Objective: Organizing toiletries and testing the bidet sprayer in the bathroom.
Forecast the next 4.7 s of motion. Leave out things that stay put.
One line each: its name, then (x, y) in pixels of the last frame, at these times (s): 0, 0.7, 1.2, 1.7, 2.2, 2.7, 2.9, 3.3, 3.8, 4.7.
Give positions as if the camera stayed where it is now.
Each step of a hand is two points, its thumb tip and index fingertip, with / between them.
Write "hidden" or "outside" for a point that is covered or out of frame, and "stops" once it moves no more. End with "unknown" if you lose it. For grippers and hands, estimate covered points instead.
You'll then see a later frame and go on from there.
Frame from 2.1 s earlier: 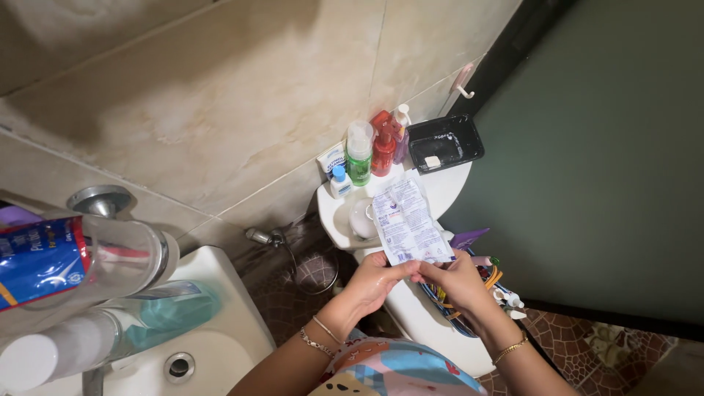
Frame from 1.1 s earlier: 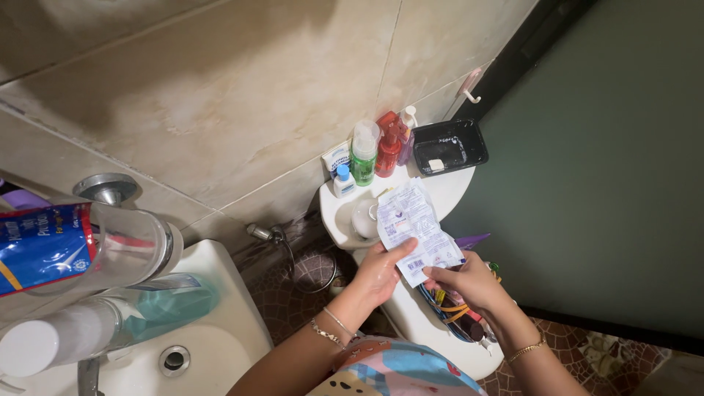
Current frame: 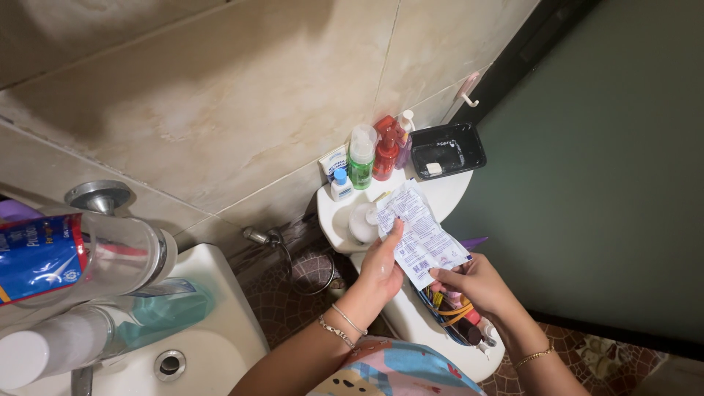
white printed sachet: (420, 235) (433, 221) (441, 268) outside outside outside outside outside outside outside
left hand: (398, 223)/(405, 217) (433, 259)/(432, 241) (453, 320)/(444, 298) outside outside outside outside outside outside outside
right hand: (433, 273)/(436, 282) (444, 251)/(441, 251) (445, 302)/(439, 298) outside outside outside outside outside outside outside

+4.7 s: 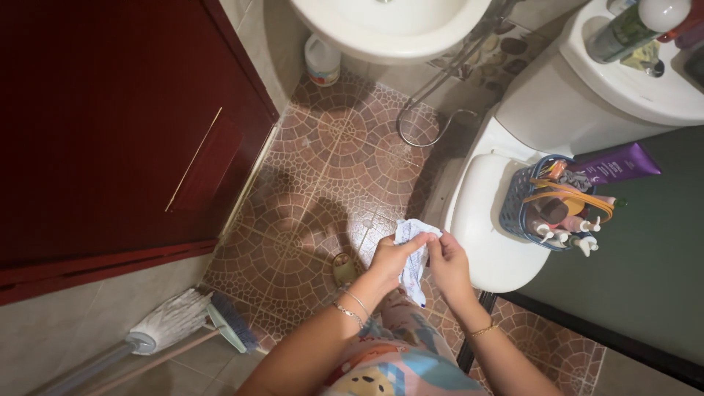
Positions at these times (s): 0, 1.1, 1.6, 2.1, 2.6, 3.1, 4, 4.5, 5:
white printed sachet: (414, 255) (409, 225) (398, 237) (421, 218) (468, 156) (446, 121) (420, 195) (420, 177) (521, 125)
left hand: (426, 237)/(426, 235) (407, 227)/(408, 224) (390, 208)/(397, 210) (359, 209)/(355, 216) (429, 148)/(422, 162) (434, 132)/(435, 139) (335, 157)/(342, 157) (364, 178)/(368, 187) (520, 123)/(516, 123)
right hand: (430, 238)/(423, 238) (409, 233)/(408, 245) (406, 240)/(400, 244) (430, 224)/(427, 219) (479, 160)/(473, 161) (476, 109)/(470, 105) (435, 188)/(435, 202) (430, 175)/(431, 179) (549, 125)/(540, 127)

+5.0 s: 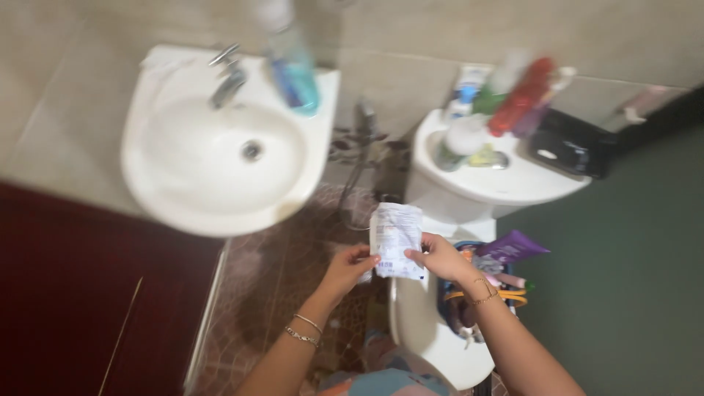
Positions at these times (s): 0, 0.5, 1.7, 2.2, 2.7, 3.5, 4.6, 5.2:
white printed sachet: (397, 240) (456, 244) (532, 172) stops
white trigger spray head with tube: (164, 61) (164, 61) (164, 61) (164, 61) (172, 70) (323, 154) (661, 46) (655, 39)
left hand: (376, 258)/(379, 254) (448, 224)/(457, 218) (425, 205)/(430, 195) (275, 153)/(274, 146) (175, 80)/(152, 75) (311, 169)/(318, 163) (491, 100)/(502, 87) (494, 93)/(494, 89)
right hand: (405, 251)/(403, 251) (488, 233)/(483, 230) (554, 174)/(564, 173) (352, 164)/(351, 153) (253, 144)/(252, 139) (318, 167)/(319, 158) (614, 35)/(633, 33) (622, 17)/(642, 26)

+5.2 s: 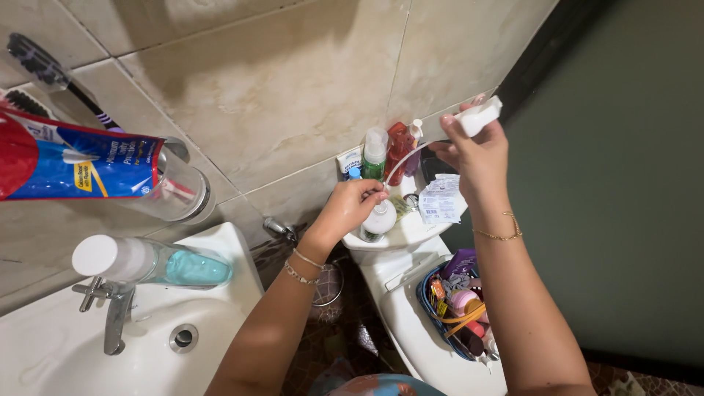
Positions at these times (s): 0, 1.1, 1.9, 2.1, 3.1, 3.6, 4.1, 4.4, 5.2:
white trigger spray head with tube: (477, 118) (387, 197) stops
left hand: (385, 195)/(383, 189) (375, 228)/(370, 200) (372, 222)/(373, 196) (377, 220)/(377, 193) (388, 213)/(382, 186) (391, 215)/(383, 185) (390, 217)/(382, 192) (382, 219)/(383, 197) (392, 219)/(387, 191)
right hand: (447, 117)/(462, 110) (370, 219)/(379, 182) (368, 238)/(380, 196) (365, 232)/(377, 197) stops

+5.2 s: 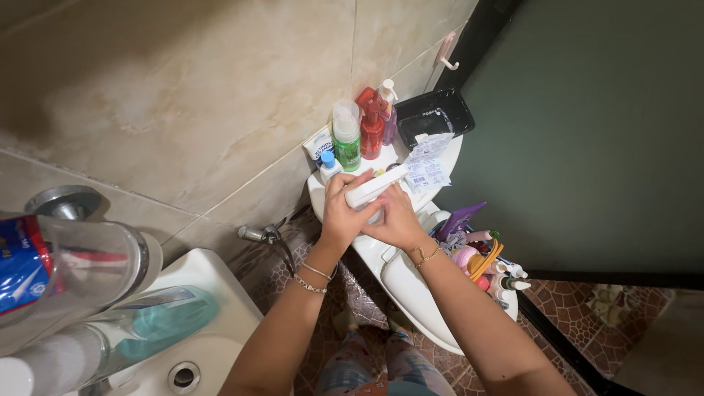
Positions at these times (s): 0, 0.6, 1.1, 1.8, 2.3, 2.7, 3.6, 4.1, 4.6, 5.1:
white trigger spray head with tube: (375, 186) (377, 183) (378, 188) (366, 199) (305, 308) outside outside outside outside outside
translucent bottle with green label: (373, 212) (372, 210) (367, 210) (366, 224) (322, 313) outside outside outside outside outside
chrome bidet sprayer with hose: (254, 234) (254, 234) (254, 234) (254, 234) (265, 240) (242, 236) (346, 391) outside outside outside
left hand: (383, 205)/(370, 175) (380, 204)/(360, 171) (374, 208)/(369, 182) (378, 212)/(367, 191) (330, 299)/(310, 287) outside outside outside outside outside
right hand: (358, 225)/(361, 188) (358, 221)/(359, 183) (356, 222)/(363, 183) (353, 239)/(360, 195) (289, 246)/(286, 218) (245, 240)/(253, 234) (333, 360)/(333, 351) outside outside outside

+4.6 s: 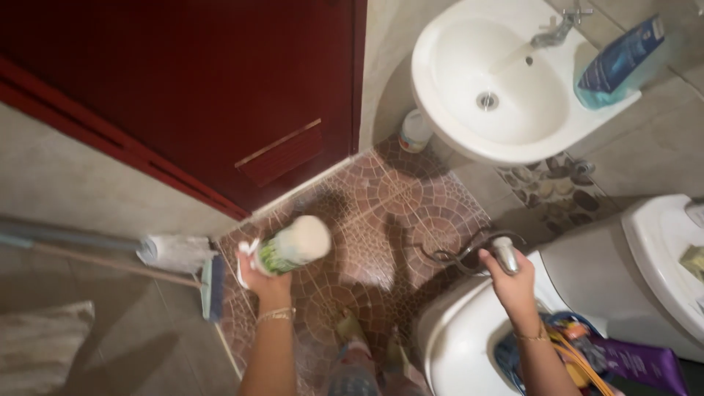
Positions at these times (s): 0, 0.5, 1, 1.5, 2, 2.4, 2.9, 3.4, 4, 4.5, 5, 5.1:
white trigger spray head with tube: (246, 260) (339, 263) (333, 261) (339, 269) (385, 295) (398, 299) (377, 281) (371, 296) (381, 290) (380, 291) (389, 293) (388, 292)
translucent bottle with green label: (294, 245) (360, 296) (358, 292) (359, 297) (375, 319) (388, 338) (403, 331) (402, 355) (412, 351) (413, 348) stops
chrome bidet sprayer with hose: (503, 255) (398, 326) (383, 310) (387, 299) (403, 273) (409, 299) (394, 273) (387, 283) (403, 290) (396, 283) (404, 287) (404, 286)
left hand: (253, 235)/(266, 226) (356, 259)/(346, 260) (352, 259)/(347, 256) (357, 267)/(355, 265) (407, 306)/(395, 291) (418, 322)/(409, 307) (404, 293)/(402, 277) (387, 297)/(390, 290) (401, 293)/(401, 281) (402, 295)/(398, 285) (409, 301)/(406, 294) (411, 301)/(407, 293)
right hand: (482, 252)/(488, 256) (393, 326)/(396, 317) (379, 316)/(385, 312) (387, 304)/(393, 306) (392, 255)/(392, 266) (408, 267)/(397, 282) (410, 293)/(410, 302) (408, 298)/(403, 290) (395, 246)/(382, 249) (373, 247)/(370, 256) (371, 242)/(365, 255) (373, 240)/(367, 254)

